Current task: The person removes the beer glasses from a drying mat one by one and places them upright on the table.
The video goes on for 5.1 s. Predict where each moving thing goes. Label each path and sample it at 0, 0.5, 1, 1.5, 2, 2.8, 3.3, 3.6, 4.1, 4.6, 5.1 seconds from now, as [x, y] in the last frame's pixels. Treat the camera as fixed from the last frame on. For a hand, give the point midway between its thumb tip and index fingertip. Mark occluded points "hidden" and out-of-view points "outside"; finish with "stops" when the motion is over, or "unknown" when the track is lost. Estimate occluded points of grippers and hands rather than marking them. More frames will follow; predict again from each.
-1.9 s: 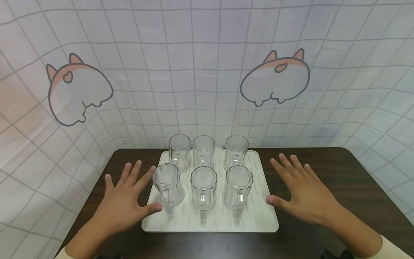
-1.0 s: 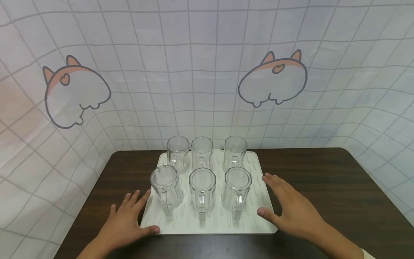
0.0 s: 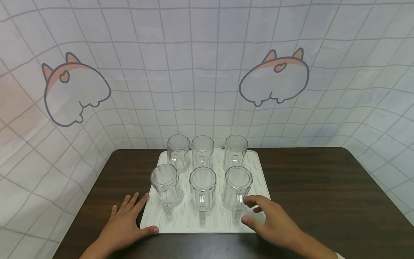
clear glass beer mug: [237, 188] [237, 188] [237, 188] [238, 188] [248, 183] [258, 177] [257, 175] [253, 175] [252, 174] [252, 174] [249, 175]
right hand: [241, 206] [236, 211] [235, 211] [236, 210] [247, 206] [257, 200] [259, 199] [257, 198] [254, 196] [253, 198] [251, 199]

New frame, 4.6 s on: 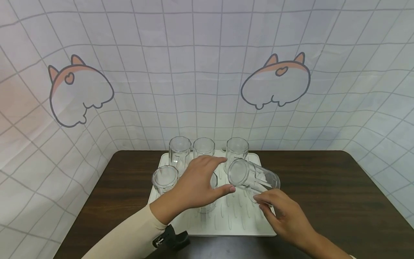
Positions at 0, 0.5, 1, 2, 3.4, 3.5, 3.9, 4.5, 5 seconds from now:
clear glass beer mug: [253, 176] [250, 177] [249, 177] [252, 169] [248, 167] [247, 167] [246, 169] [263, 169] [274, 166]
left hand: [229, 171] [237, 171] [236, 173] [227, 172] [231, 179] [231, 179] [232, 179] [217, 173] [183, 172]
right hand: [254, 200] [252, 201] [253, 201] [268, 192] [255, 195] [254, 195] [252, 197] [266, 192] [280, 190]

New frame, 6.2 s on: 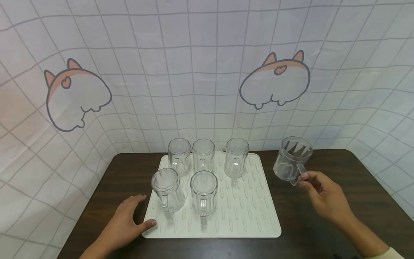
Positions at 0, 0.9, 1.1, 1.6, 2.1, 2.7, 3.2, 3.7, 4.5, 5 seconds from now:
clear glass beer mug: [292, 160] [303, 156] [306, 156] [315, 155] [324, 156] [333, 157] [337, 158] stops
left hand: [153, 205] [156, 214] stops
right hand: [297, 179] [308, 172] [312, 171] [320, 169] [328, 168] [336, 168] [345, 171] [351, 172] [311, 172] [271, 182]

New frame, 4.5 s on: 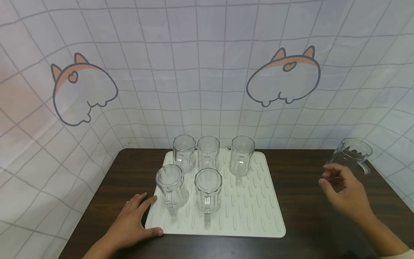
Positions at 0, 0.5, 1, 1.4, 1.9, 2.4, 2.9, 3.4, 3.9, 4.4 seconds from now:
clear glass beer mug: [208, 190] [208, 190] [208, 190] [208, 190] [208, 190] [208, 190] [208, 190] [209, 191] [212, 193] [234, 188]
right hand: [318, 173] [277, 182] [253, 192] [237, 200] [224, 209] [214, 215] [207, 214] [205, 214] [213, 216] [233, 212]

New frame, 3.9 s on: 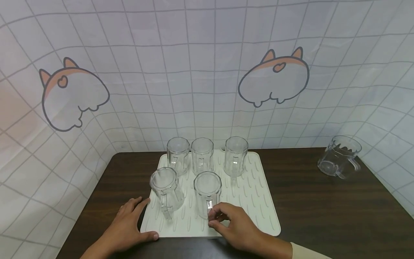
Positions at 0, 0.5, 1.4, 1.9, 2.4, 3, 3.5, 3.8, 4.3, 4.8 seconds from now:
clear glass beer mug: [208, 194] [229, 189] [238, 190] [237, 188] [235, 188] [235, 188] [235, 190] [233, 192] stops
left hand: [157, 212] [155, 210] [161, 185] [190, 193] [204, 195] [213, 194] [219, 188] [221, 185] [218, 187] [215, 191]
right hand: [209, 217] [228, 213] [238, 213] [239, 211] [239, 211] [238, 209] [238, 212] [237, 213] [237, 210] [246, 202]

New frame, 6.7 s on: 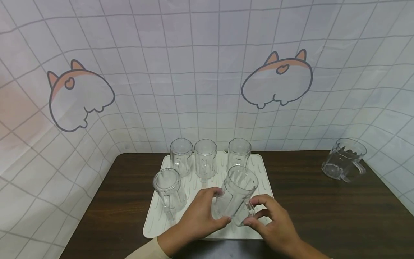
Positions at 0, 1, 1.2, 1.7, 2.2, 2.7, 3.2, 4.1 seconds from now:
clear glass beer mug: [236, 192] [232, 194] [235, 193] [248, 188] [261, 182] [272, 177] [279, 170] [293, 162]
left hand: [224, 201] [225, 202] [225, 200] [219, 199] [203, 195] [173, 186] [150, 188] [159, 211]
right hand: [244, 209] [238, 219] [239, 218] [251, 211] [266, 205] [277, 198] [284, 190] [297, 180]

